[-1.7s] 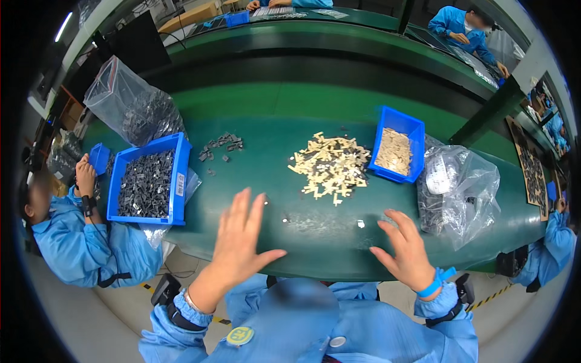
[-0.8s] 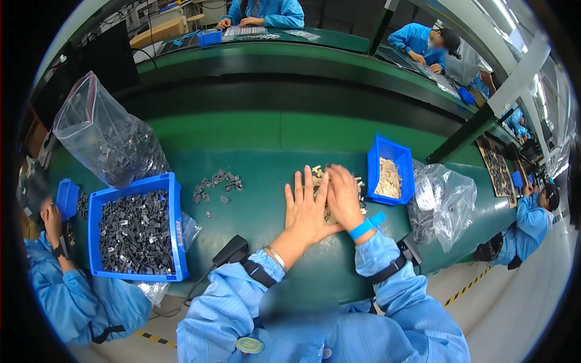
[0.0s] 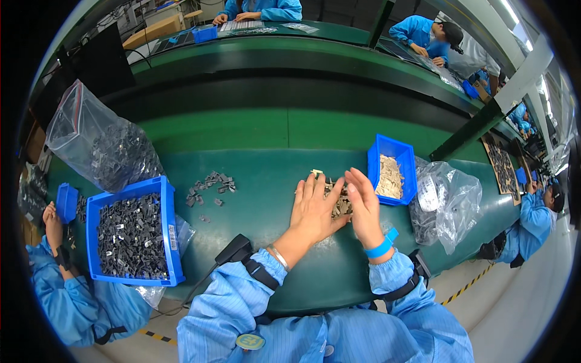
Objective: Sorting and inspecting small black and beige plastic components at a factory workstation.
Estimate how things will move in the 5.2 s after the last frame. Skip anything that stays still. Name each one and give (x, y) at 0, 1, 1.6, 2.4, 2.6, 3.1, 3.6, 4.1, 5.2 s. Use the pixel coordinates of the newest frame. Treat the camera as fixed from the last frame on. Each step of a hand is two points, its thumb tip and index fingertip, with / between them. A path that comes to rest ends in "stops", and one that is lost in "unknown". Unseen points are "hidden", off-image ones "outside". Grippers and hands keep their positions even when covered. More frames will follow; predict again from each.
handful of beige pieces: (334, 192) (324, 183) (327, 185) (59, 205) (29, 217) (51, 233) (70, 230) (81, 235) (72, 239)
left hand: (344, 217)/(339, 179) (328, 185)/(324, 179) (326, 168)/(324, 167) (79, 159)/(74, 155) (35, 186)/(33, 188) (50, 221)/(52, 224) (67, 221)/(72, 224) (63, 225)/(62, 228) (77, 208)/(72, 206)
right hand: (351, 185)/(353, 169) (373, 210)/(369, 203) (390, 197)/(367, 179) (78, 158)/(68, 147) (34, 184)/(30, 180) (49, 219)/(49, 222) (69, 217)/(70, 223) (69, 202)/(74, 208) (31, 202)/(38, 211)

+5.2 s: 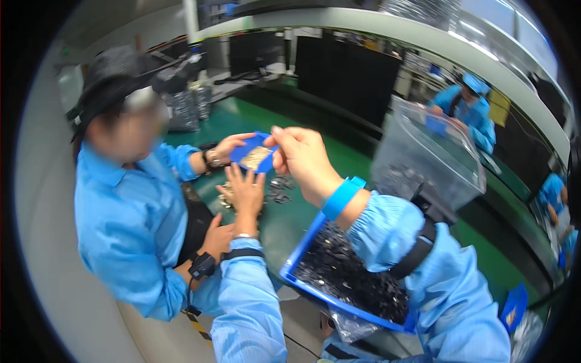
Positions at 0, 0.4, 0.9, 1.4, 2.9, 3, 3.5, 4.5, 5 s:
pile of beige and black flat pieces: (487, 315) (487, 315) (487, 315) (487, 315) (480, 313) (476, 314) (481, 325) (495, 319) (487, 327)
clear plastic bag with white label: (526, 334) (526, 334) (526, 334) (524, 338) hidden hidden hidden (553, 268) (507, 269)
batch of black plastic parts: (510, 343) (510, 343) (510, 343) (510, 343) (520, 344) (521, 343) hidden (547, 284) (506, 290)
left hand: (262, 176)/(252, 166) (232, 160)/(219, 146) (210, 110)/(218, 105) (452, 357)/(482, 315) (489, 326)/(496, 313) (488, 327)/(494, 314) (495, 317)/(491, 298) (487, 333)/(500, 297) (459, 260)/(471, 240)

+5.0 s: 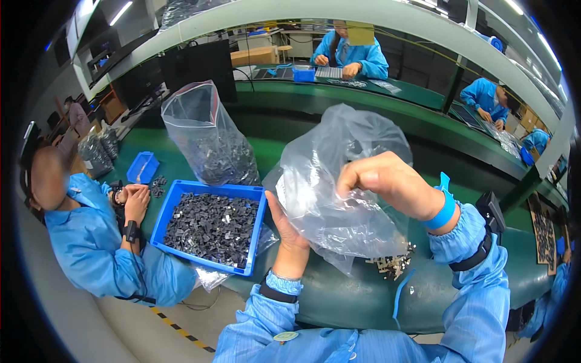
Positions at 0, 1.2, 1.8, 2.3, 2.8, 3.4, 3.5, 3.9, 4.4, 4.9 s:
clear plastic bag with white label: (336, 186) (297, 197) (286, 227) (305, 230) (319, 231) (312, 226) (313, 224) (319, 215) (310, 207) (311, 201)
batch of black plastic parts: (322, 213) (300, 236) (281, 253) (294, 262) (305, 258) (302, 254) (303, 250) (315, 236) (299, 235) (304, 235)
left hand: (264, 193)/(298, 169) (214, 194)/(226, 189) (214, 210)/(230, 206) (305, 286)/(272, 253) (315, 283)/(286, 247) (300, 270)/(284, 246) (298, 266)/(285, 243) (288, 248)/(288, 221) (266, 224)/(273, 197) (267, 189)/(270, 159)
right hand: (360, 190)/(345, 195) (324, 202)/(294, 135) (313, 236)/(289, 210) (312, 267)/(278, 241) (315, 271)/(284, 250) (311, 258)/(291, 239) (304, 252)/(290, 232) (298, 248)/(288, 215) (325, 249)/(306, 222) (332, 242)/(313, 218)

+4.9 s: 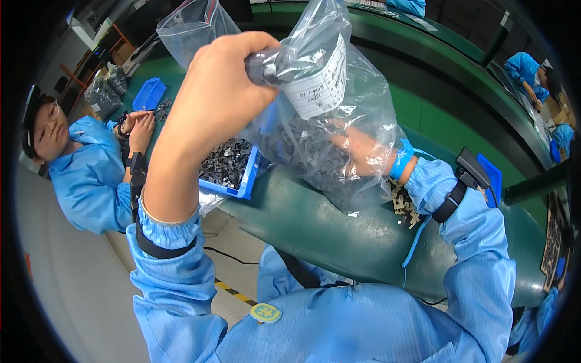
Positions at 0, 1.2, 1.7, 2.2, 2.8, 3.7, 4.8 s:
clear plastic bag with white label: (325, 113) (339, 110) (327, 109) (324, 103) (318, 119) (327, 90) (463, 114)
batch of black plastic parts: (313, 154) (341, 170) (338, 175) (340, 173) (330, 174) (335, 175) (333, 169)
left hand: (265, 87)/(272, 53) (291, 52)/(324, 18) (292, 105)/(293, 10) (223, 64)/(247, 52) (259, 14)/(289, 10) (328, 202)/(263, 152) (371, 268)/(355, 210)
right hand: (346, 170)/(328, 139) (391, 16)/outside (392, 13)/(386, 11) (411, 24)/(402, 25) (292, 99)/(293, 39) (338, 36)/(350, 4) (564, 147)/(545, 116)

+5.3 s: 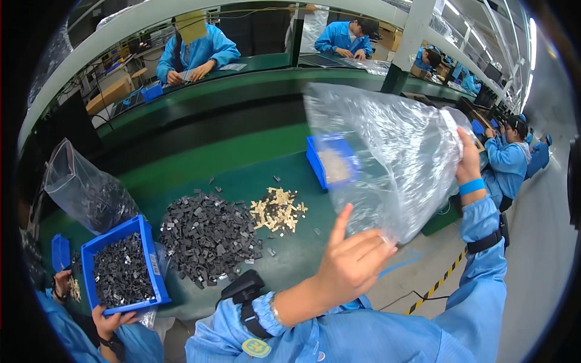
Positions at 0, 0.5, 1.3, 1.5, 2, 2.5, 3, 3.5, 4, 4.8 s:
clear plastic bag with white label: (386, 159) (403, 179) (434, 137) outside outside hidden hidden hidden hidden hidden
left hand: (387, 252)/(389, 248) (358, 265)/(363, 253) (153, 275)/(149, 263) (125, 284)/(118, 273) (115, 353)/(105, 345) (201, 318)/(139, 302) (237, 302)/(180, 274) (242, 271)/(190, 240) (206, 229)/(180, 219) (183, 211)/(178, 207)
right hand: (459, 128)/(450, 124) (444, 127)/(449, 129) (457, 139)/(453, 131) outside outside (324, 122)/(278, 71) (285, 183)/(280, 176) (202, 207)/(199, 189) (190, 220)/(190, 208) (185, 206)/(182, 205)

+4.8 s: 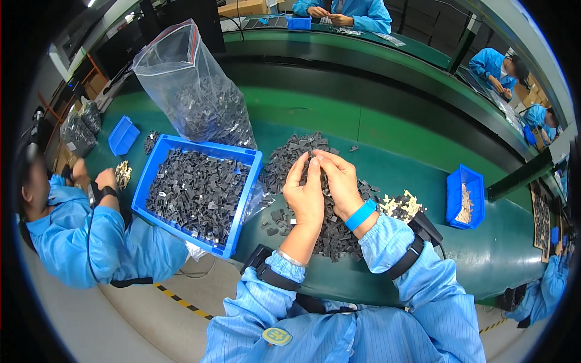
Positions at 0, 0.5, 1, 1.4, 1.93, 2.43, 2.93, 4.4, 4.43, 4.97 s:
batch of black plastic parts: (318, 198) (318, 198) (318, 198) (318, 198) (318, 198) (318, 198) (318, 198) (303, 181) stops
handful of black plastic parts: (318, 177) (338, 171) (269, 128) (169, 134) (129, 137) (143, 144) stops
left hand: (313, 160)/(305, 152) (326, 143)/(322, 134) (257, 91)/(256, 81) (156, 98)/(160, 88) (122, 127)/(123, 124) (137, 134)/(141, 132) (122, 136)/(137, 131) (319, 264)/(318, 206) (322, 261)/(319, 204) (331, 221)/(323, 178)
right hand: (319, 157)/(313, 152) (336, 142)/(331, 136) (270, 87)/(266, 80) (162, 90)/(164, 85) (127, 121)/(128, 121) (138, 128)/(141, 132) (133, 109)/(137, 120) (319, 248)/(320, 200) (317, 245)/(318, 198) (317, 214)/(317, 188)

